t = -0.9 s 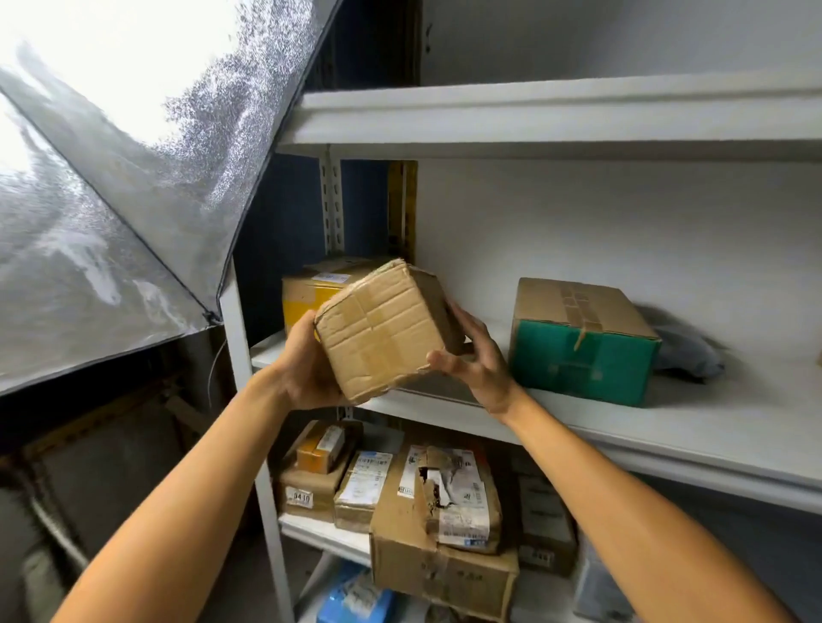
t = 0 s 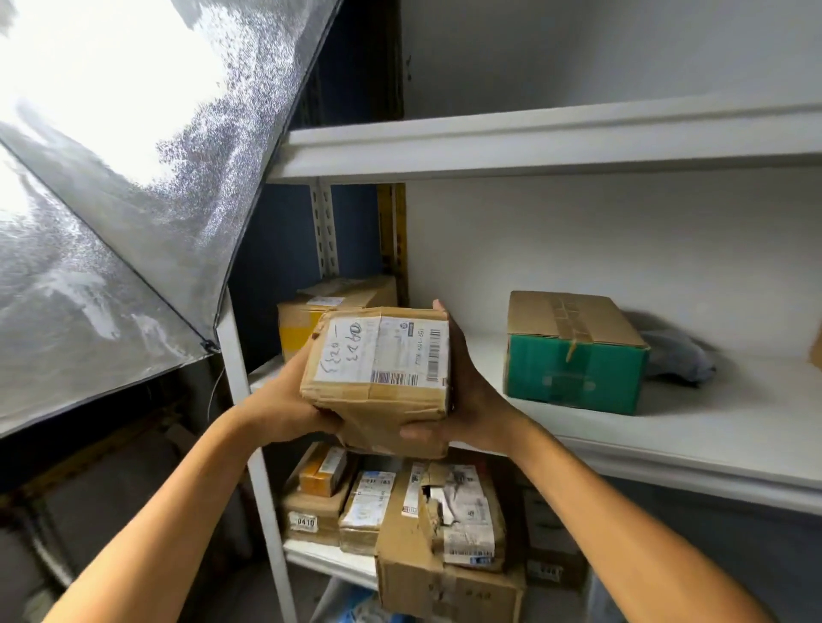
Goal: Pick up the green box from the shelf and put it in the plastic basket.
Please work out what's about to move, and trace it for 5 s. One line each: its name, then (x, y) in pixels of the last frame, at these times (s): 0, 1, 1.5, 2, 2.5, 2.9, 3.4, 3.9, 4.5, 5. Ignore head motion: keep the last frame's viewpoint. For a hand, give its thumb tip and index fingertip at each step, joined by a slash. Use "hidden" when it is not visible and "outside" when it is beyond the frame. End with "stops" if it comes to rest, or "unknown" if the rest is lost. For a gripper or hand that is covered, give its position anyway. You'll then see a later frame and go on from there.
small brown cardboard box with white label: (379, 376) (494, 263) (545, 280) (561, 286) (561, 286) (561, 286) (561, 286) (561, 286) (561, 286) hidden
cardboard box with yellow tape: (331, 312) (331, 312) (331, 312) (331, 312) (340, 310) (337, 322) (343, 345) (401, 453) outside hidden
left hand: (353, 424)/(357, 339) (461, 307)/(448, 272) (508, 283)/(496, 261) (341, 325)/(289, 296) (301, 307)/(299, 335) (300, 300)/(317, 323) (302, 341)/(320, 335) (327, 412)/(357, 384) (593, 579)/(585, 516) outside
right hand: (401, 429)/(440, 309) (461, 306)/(566, 241) (501, 273)/(603, 252) (373, 353)/(398, 302) (369, 336)/(381, 354) (405, 307)/(395, 334) (409, 310)/(383, 321) (470, 386)/(452, 377) (767, 602)/(718, 551) unknown

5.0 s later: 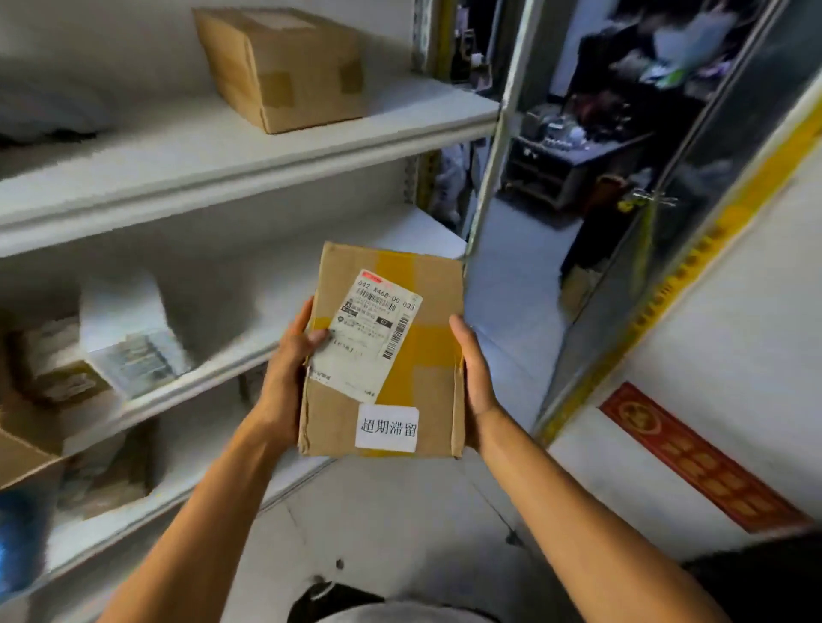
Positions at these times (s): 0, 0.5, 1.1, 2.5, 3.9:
cardboard box with yellow tape: (384, 351) (671, 453) outside outside outside
left hand: (333, 335)/(345, 306) (659, 407)/(653, 403) outside outside outside
right hand: (449, 316)/(411, 324) (758, 477)/(697, 449) outside outside outside

